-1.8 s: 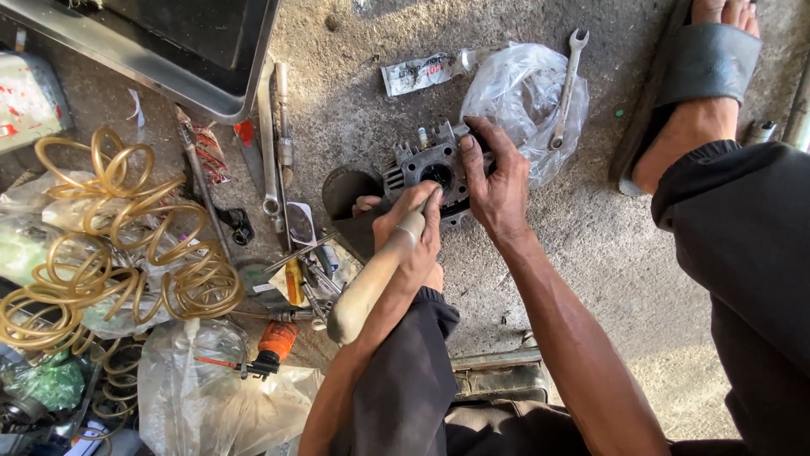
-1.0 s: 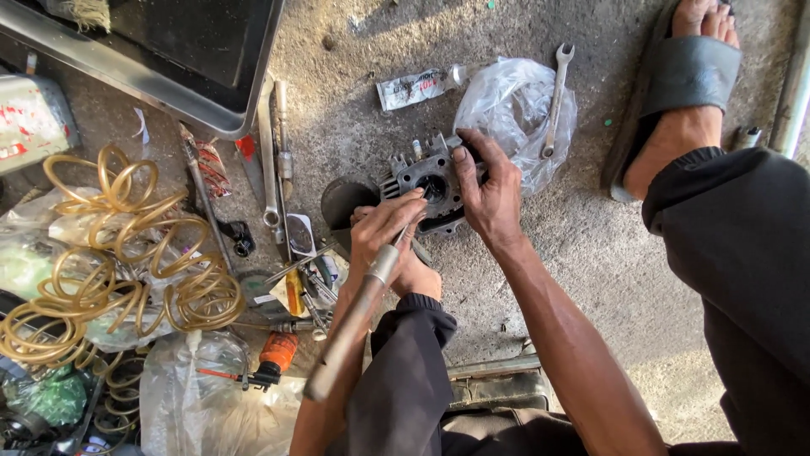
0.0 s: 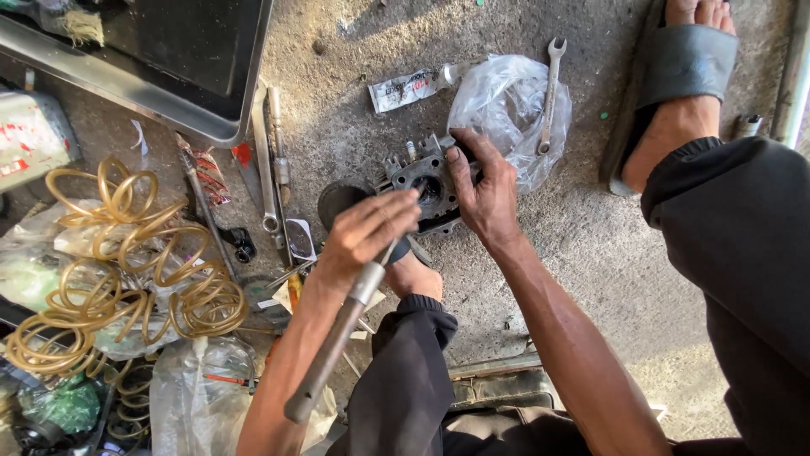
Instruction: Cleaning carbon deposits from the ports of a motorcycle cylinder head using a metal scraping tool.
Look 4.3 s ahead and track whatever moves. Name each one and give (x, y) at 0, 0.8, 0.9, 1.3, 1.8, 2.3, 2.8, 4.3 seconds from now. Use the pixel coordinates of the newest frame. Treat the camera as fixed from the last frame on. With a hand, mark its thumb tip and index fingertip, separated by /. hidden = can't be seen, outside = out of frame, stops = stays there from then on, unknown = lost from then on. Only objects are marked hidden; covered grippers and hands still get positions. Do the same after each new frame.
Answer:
metal scraper with long wooden handle: (354, 308) (353, 287) (345, 286) (339, 266) (352, 302) (390, 312) (422, 322) (426, 322)

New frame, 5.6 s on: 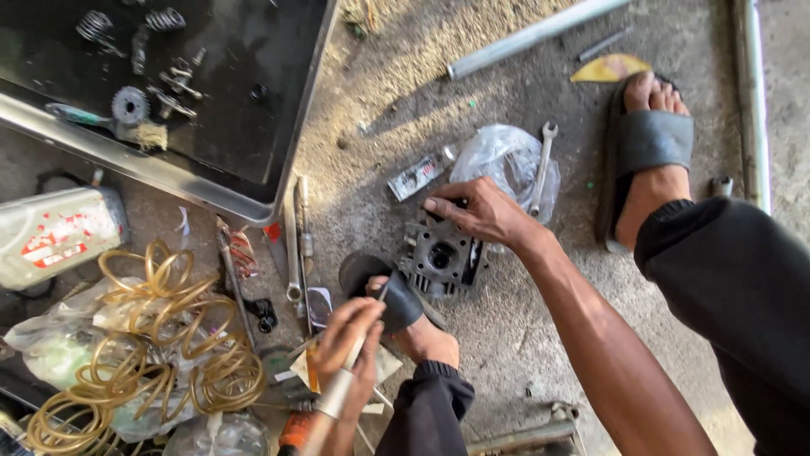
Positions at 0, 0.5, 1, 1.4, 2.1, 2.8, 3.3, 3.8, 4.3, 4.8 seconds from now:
grey finned motorcycle cylinder head: (443, 250) (444, 244) (452, 243) (450, 248) (445, 250) (448, 249) (449, 250) (448, 252) (450, 266) (411, 247)
metal scraper with long wooden handle: (333, 396) (345, 359) (381, 307) (370, 325) (391, 308) (325, 312) (376, 379) (394, 400) (328, 379) (396, 350)
left hand: (376, 325)/(374, 308) (406, 315)/(406, 300) (424, 278)/(430, 279) (422, 286)/(434, 284) (446, 285)/(446, 286) (391, 291)/(397, 288) (419, 326)/(424, 323) (422, 332)/(428, 322) (386, 321)/(391, 317) (408, 302)/(412, 296)
right hand: (427, 205)/(425, 203) (501, 198)/(493, 176) (456, 230)/(456, 196) (440, 244)/(435, 212) (440, 252)/(435, 221) (440, 258)/(438, 227) (442, 255)/(441, 225) (447, 255)/(446, 224) (442, 283)/(459, 214) (424, 272)/(430, 219)

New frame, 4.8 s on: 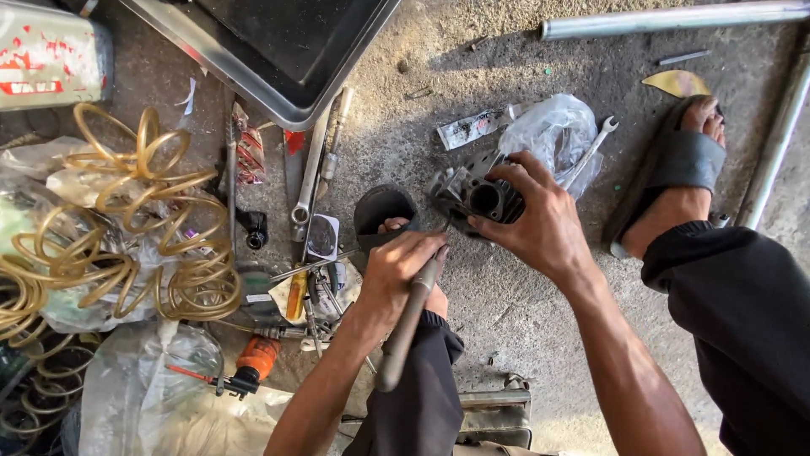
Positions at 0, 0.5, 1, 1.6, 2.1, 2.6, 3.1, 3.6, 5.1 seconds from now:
grey finned motorcycle cylinder head: (481, 196) (465, 205) (464, 209) (463, 213) (460, 210) (464, 202) (462, 209) (504, 202) (517, 204)
metal scraper with long wooden handle: (416, 298) (406, 293) (443, 309) (394, 290) (403, 296) (401, 275) (379, 303) (434, 303) (424, 277)
left hand: (439, 253)/(444, 248) (437, 247)/(441, 241) (445, 258)/(448, 246) (429, 246)/(431, 240) (431, 244)/(436, 235) (435, 227)/(439, 221) (436, 240)/(436, 227) (468, 254)/(479, 252) (476, 243)/(479, 239)
right hand: (471, 227)/(489, 176) (467, 237)/(476, 189) (461, 243)/(482, 197) (461, 241)/(492, 204) (476, 232)/(513, 201) (493, 220)/(528, 191) (489, 237)/(504, 240) (509, 221)/(528, 201) (514, 222)/(531, 209)

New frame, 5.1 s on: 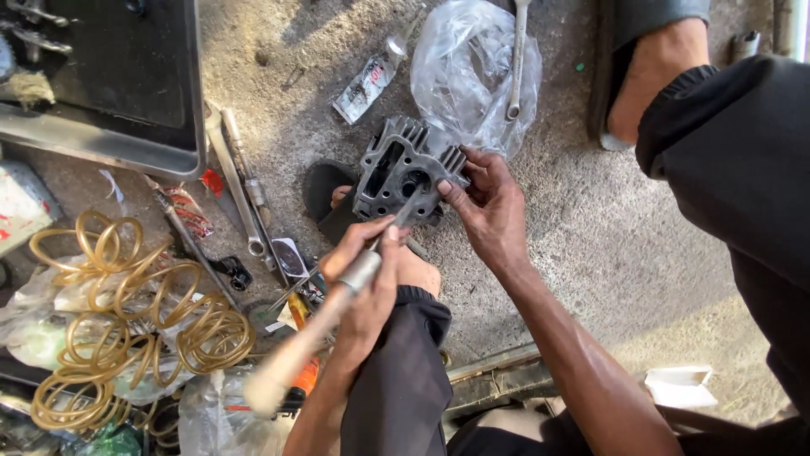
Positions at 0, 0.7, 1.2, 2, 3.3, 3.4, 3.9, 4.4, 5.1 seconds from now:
grey finned motorcycle cylinder head: (408, 175) (374, 182) (375, 181) (402, 181) (408, 173) (402, 164) (401, 120) (394, 120) (402, 121)
metal scraper with long wooden handle: (344, 291) (348, 283) (350, 280) (405, 312) (396, 307) (315, 316) (315, 254) (315, 232) (338, 215)
left hand: (393, 230)/(397, 224) (384, 221)/(387, 214) (397, 229)/(399, 222) (413, 253)/(415, 241) (403, 245)/(409, 235) (383, 235)/(387, 231) (362, 185)/(372, 164) (350, 170)/(367, 147) (373, 154)/(381, 133)
right hand: (440, 184)/(463, 156) (434, 188)/(457, 156) (436, 188)/(459, 158) (438, 189)/(458, 157) (436, 174)/(454, 143) (436, 161)/(449, 126) (412, 68)/(408, 43) (379, 66)/(376, 42) (382, 58)/(377, 39)

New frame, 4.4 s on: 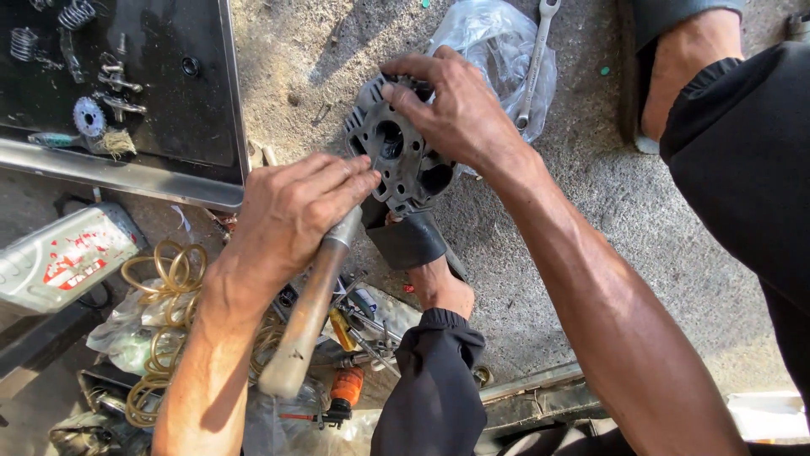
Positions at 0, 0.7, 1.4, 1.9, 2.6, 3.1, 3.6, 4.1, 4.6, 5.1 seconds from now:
grey finned motorcycle cylinder head: (399, 143) (405, 143) (400, 147) (397, 145) (394, 160) (410, 168) (411, 170) (407, 174) (408, 171) (401, 177)
metal scraper with long wooden handle: (332, 253) (348, 237) (243, 211) (239, 221) (255, 253) (363, 323) (380, 309) (414, 327) (400, 327) (406, 328)
left hand: (362, 193)/(375, 171) (378, 178)/(384, 158) (335, 181)/(344, 165) (326, 181)/(330, 171) (326, 205)/(330, 192) (398, 249)/(396, 243) (407, 248)/(406, 236) (411, 248)/(415, 237) stops
right hand: (382, 94)/(382, 71) (384, 87)/(382, 68) (374, 99)/(371, 71) (372, 95)/(372, 71) (370, 124)/(369, 96) (422, 142)/(411, 108) (425, 141)/(415, 106) (421, 146)/(410, 112) (425, 145)/(415, 110) (418, 155)/(406, 119)

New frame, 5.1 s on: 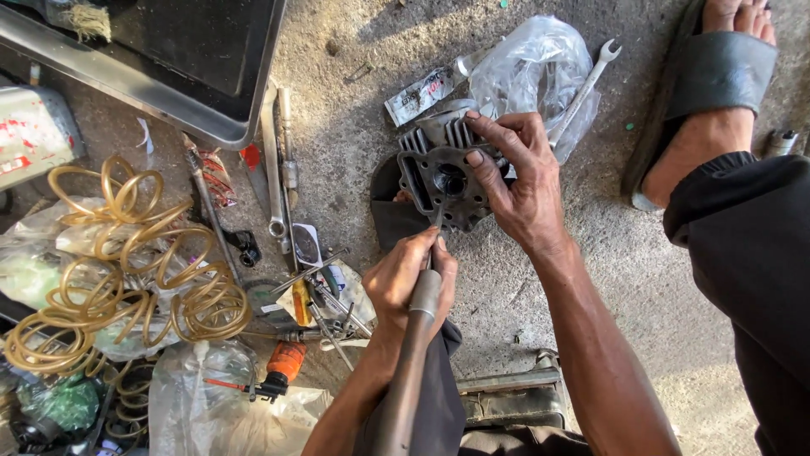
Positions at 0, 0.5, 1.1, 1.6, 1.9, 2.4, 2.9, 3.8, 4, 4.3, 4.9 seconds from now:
grey finned motorcycle cylinder head: (449, 168) (451, 166) (450, 167) (451, 168) (453, 166) (458, 169) (455, 167) (473, 176) (476, 176) stops
metal scraper with long wooden handle: (419, 319) (400, 321) (431, 315) (411, 296) (396, 280) (357, 234) (345, 252) (431, 328) (440, 320) (446, 319) (392, 285)
left hand: (437, 241)/(443, 236) (430, 242)/(433, 237) (442, 241)/(449, 236) (438, 231)/(443, 223) (435, 212)/(445, 208) (424, 210)/(433, 210) (409, 220)/(423, 215) (457, 263)/(464, 247) (462, 255)/(470, 237) (469, 255)/(480, 240) (448, 242)/(457, 230)
right hand: (474, 152)/(473, 113) (483, 151)/(482, 113) (479, 152)/(481, 113) (482, 153)/(483, 114) (479, 153)/(479, 115) (486, 156)/(484, 116) (485, 153)/(483, 114) (527, 188)/(542, 156) (528, 187)/(543, 154) (529, 185)/(547, 152) (532, 184)/(550, 152)

